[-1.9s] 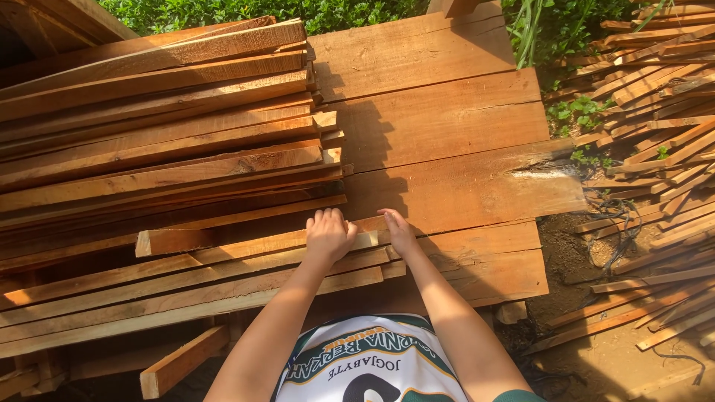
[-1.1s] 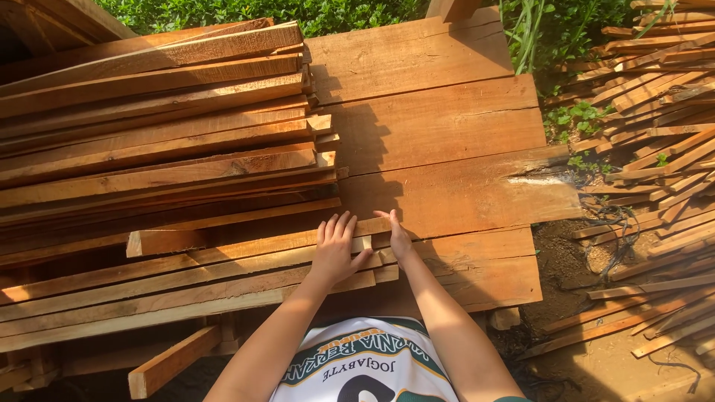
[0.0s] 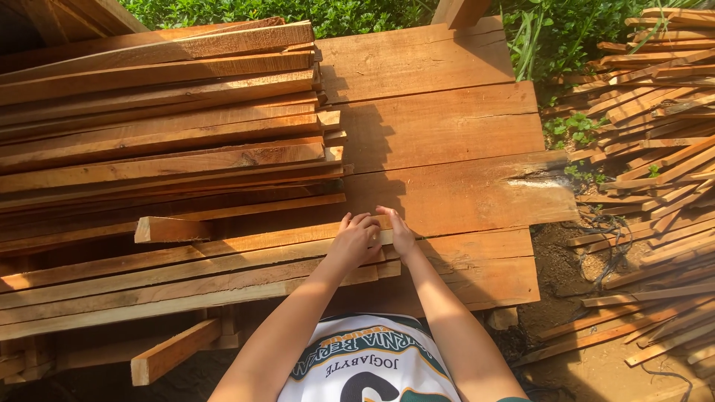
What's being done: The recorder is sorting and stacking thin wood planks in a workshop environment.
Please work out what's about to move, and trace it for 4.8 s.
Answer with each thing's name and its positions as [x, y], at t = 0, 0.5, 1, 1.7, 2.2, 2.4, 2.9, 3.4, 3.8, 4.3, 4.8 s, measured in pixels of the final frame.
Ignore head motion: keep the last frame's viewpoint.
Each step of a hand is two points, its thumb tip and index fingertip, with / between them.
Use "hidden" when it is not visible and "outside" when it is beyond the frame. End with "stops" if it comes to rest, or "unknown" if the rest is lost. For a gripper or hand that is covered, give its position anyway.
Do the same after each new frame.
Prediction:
long tan wood plank: [193, 287] [193, 287] [189, 286] [201, 280] [196, 272] stops
long pale cream wood plank: [191, 303] [191, 303] [191, 303] [191, 303] [190, 304] [191, 299] [199, 294] [198, 285] stops
left hand: [377, 248]/[376, 234] [382, 245]/[380, 230] [376, 267]/[369, 256] [383, 262]/[381, 252] [365, 294]/[361, 271] [357, 290]/[356, 273] [385, 285]/[384, 266] [308, 261]/[285, 232] [308, 258]/[286, 231] [311, 257]/[289, 229] [311, 251]/[293, 223]
right hand: [392, 211]/[375, 210] [390, 209]/[378, 205] [408, 222]/[391, 221] [403, 223]/[391, 223] [393, 225]/[390, 222] [391, 225]/[390, 221] [393, 225]/[391, 222] [401, 228]/[393, 223] [410, 207]/[399, 201] [400, 223]/[399, 224] [328, 251]/[336, 235]

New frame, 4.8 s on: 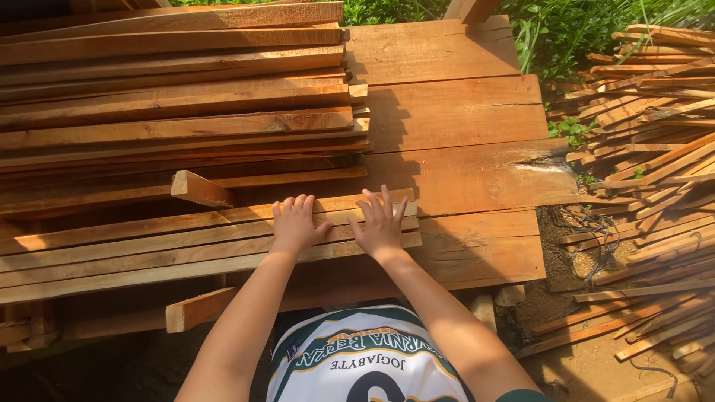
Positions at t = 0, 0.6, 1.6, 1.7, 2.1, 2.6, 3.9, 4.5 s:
long orange-brown wood plank: [207, 219] [207, 219] [207, 219] [207, 219] [207, 219] [207, 219] [199, 249] [221, 228]
long pale wood plank with dark streaks: [209, 236] [209, 236] [209, 236] [209, 236] [209, 236] [209, 236] [197, 266] [220, 244]
long tan wood plank: [211, 252] [211, 252] [211, 252] [211, 252] [211, 252] [211, 252] [195, 281] [218, 258]
long pale cream wood plank: [213, 267] [213, 267] [213, 267] [213, 267] [213, 267] [213, 267] [142, 287] [164, 271]
left hand: [328, 224]/[310, 198] [237, 272]/[217, 219] [198, 274]/[187, 230] [191, 278]/[175, 235] [177, 279]/[160, 236] [165, 283]/[148, 246] [76, 271]/[126, 261] [79, 259]/[128, 269]
right hand: [350, 218]/[357, 204] [288, 276]/[284, 226] [278, 253]/[286, 217] [275, 239]/[298, 214] [180, 279]/[182, 219] [143, 249]/[162, 212] [117, 238]/[173, 233] [193, 260]/[201, 290]

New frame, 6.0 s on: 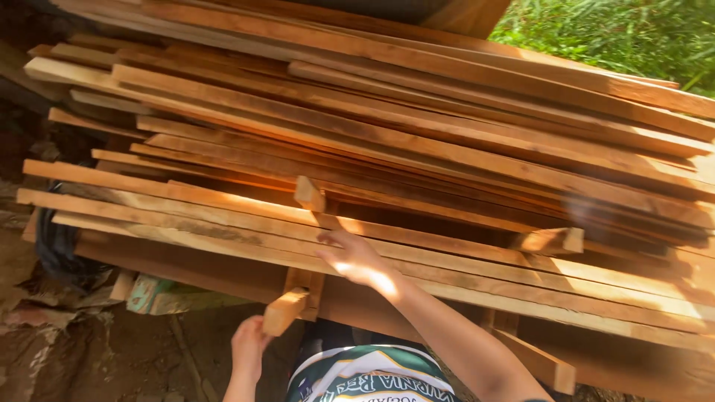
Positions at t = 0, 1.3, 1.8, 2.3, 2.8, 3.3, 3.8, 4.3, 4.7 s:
long orange-brown wood plank: [352, 227] [278, 225] [264, 220] [251, 216] [238, 205] [292, 209] [373, 234] [386, 249] [383, 249]
long pale wood plank with dark streaks: [349, 242] [274, 242] [265, 239] [246, 231] [233, 221] [288, 225] [375, 249] [396, 262] [391, 261]
long tan wood plank: [345, 257] [270, 259] [261, 256] [241, 247] [228, 234] [284, 240] [372, 264] [395, 276] [390, 275]
long pale cream wood plank: [342, 270] [229, 258] [235, 261] [215, 251] [215, 243] [280, 252] [374, 276] [400, 286] [395, 286]
left hand: [255, 322]/[263, 318] [236, 250]/[260, 245] [232, 256]/[261, 249] [205, 230]/[231, 238] [200, 209]/[231, 231] [231, 236]/[206, 225] [446, 286]/[446, 234] [458, 284]/[455, 254] [459, 288]/[457, 255]
right hand: [321, 254]/[322, 240] [249, 211]/[257, 211] [236, 199]/[234, 202] [221, 214]/[256, 218] [215, 206]/[252, 216] [350, 266]/[347, 266] [474, 286]/[439, 281] [478, 286]/[459, 277] [478, 289]/[456, 283]

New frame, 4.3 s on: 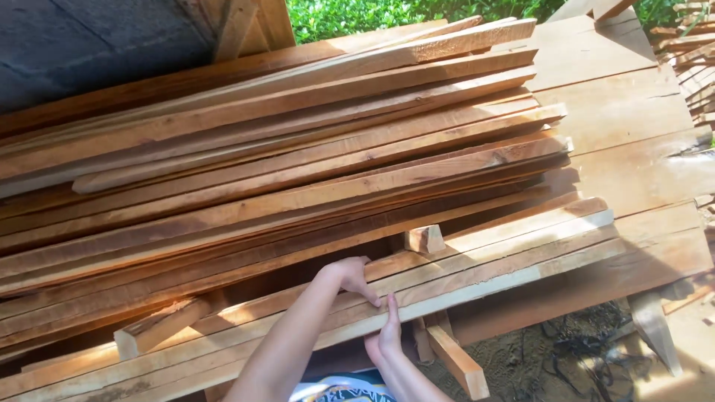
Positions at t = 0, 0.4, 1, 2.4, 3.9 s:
long orange-brown wood plank: [302, 297] [299, 297] [273, 272] [273, 272] [124, 363]
long pale wood plank with dark streaks: [307, 315] [304, 315] [280, 287] [280, 287] [139, 375]
long tan wood plank: [313, 329] [309, 329] [286, 301] [286, 301] [144, 392]
long pale cream wood plank: [317, 342] [314, 343] [292, 312] [292, 312] [157, 401]
left hand: [372, 307]/[366, 269] [376, 308]/[370, 268] [335, 324]/[326, 288] [117, 393]/outside [132, 385]/outside
right hand: [393, 296]/[378, 290] [395, 298]/[379, 296] [355, 311]/[361, 322] [138, 385]/[134, 359] [97, 383]/[110, 346]

